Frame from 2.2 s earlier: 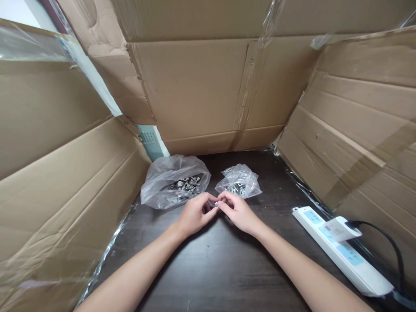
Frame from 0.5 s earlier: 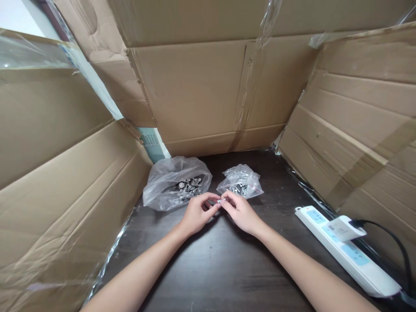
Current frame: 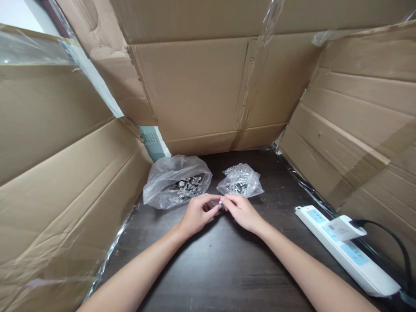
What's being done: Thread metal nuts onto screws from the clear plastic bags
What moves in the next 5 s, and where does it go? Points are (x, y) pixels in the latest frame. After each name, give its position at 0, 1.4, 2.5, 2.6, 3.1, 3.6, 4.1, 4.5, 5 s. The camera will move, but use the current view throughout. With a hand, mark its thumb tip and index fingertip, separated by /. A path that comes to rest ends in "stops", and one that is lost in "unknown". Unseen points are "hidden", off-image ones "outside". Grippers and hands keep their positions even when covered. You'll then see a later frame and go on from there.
left hand: (220, 206)/(223, 200) (184, 184)/(180, 184) (221, 217)/(223, 219) (220, 215)/(221, 218) (219, 215)/(221, 217) (220, 207)/(221, 199) (219, 208)/(219, 205) (218, 212)/(220, 210) (219, 212)/(220, 211)
right hand: (221, 198)/(229, 210) (244, 187)/(239, 188) (249, 186)/(246, 185) (249, 186)/(246, 187) (247, 183)/(245, 182) (222, 204)/(218, 205) (232, 195)/(227, 198) (244, 185)/(243, 184) (222, 194)/(216, 186)

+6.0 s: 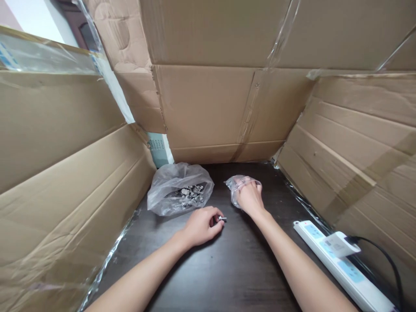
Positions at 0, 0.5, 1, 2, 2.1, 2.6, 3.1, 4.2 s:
silver metal screw: (222, 218) (222, 219) (222, 219) (214, 204) (217, 206) (217, 207) (217, 206) (217, 209)
small metal nut: hidden hidden hidden (230, 198) (223, 205) (222, 207) (220, 206) (220, 209)
left hand: (221, 223)/(223, 220) (221, 224)/(223, 221) (221, 223)/(223, 220) (216, 206)/(215, 207) (218, 208)/(218, 208) (219, 209)/(220, 209) stops
right hand: (238, 188)/(234, 179) (237, 183)/(237, 182) (236, 184)/(234, 182) (233, 200)/(231, 202) (226, 205)/(224, 207) (224, 208)/(224, 209) (221, 209)/(222, 210) (224, 211)/(218, 209)

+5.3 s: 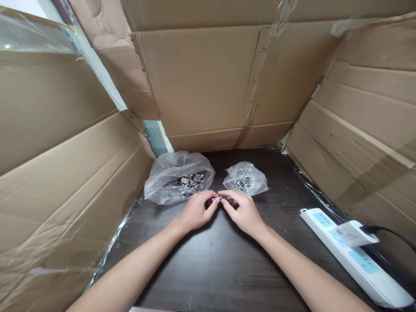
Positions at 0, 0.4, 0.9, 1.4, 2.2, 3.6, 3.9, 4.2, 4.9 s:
right hand: (224, 199)/(217, 196) (223, 199)/(217, 198) (221, 199)/(219, 201) (221, 199)/(219, 199) (223, 199)/(218, 198) (223, 198)/(224, 205) (223, 202)/(224, 205) (223, 198)/(230, 213) (225, 201)/(225, 212)

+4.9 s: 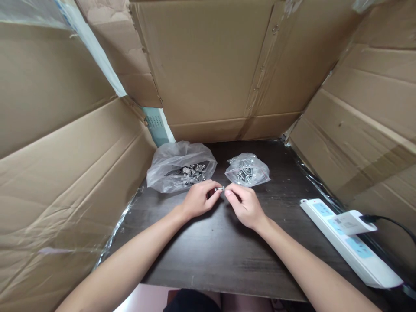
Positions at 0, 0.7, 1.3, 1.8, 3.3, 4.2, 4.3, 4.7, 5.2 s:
right hand: (227, 190)/(226, 201) (223, 195)/(230, 206) (223, 192)/(229, 202) (223, 190)/(224, 197) (231, 191)/(222, 184) (224, 190)/(222, 191) (224, 190)/(222, 190) (229, 192)/(223, 188) (230, 192)/(223, 187)

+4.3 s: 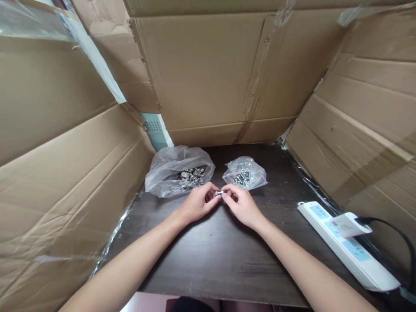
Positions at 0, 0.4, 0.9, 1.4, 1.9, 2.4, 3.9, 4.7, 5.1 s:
right hand: (223, 195)/(220, 194) (227, 196)/(221, 192) (228, 196)/(221, 191) (232, 193)/(225, 193) (229, 194)/(220, 192) (225, 192)/(222, 194) (225, 185)/(221, 195) (233, 183)/(227, 182) (233, 195)/(221, 191)

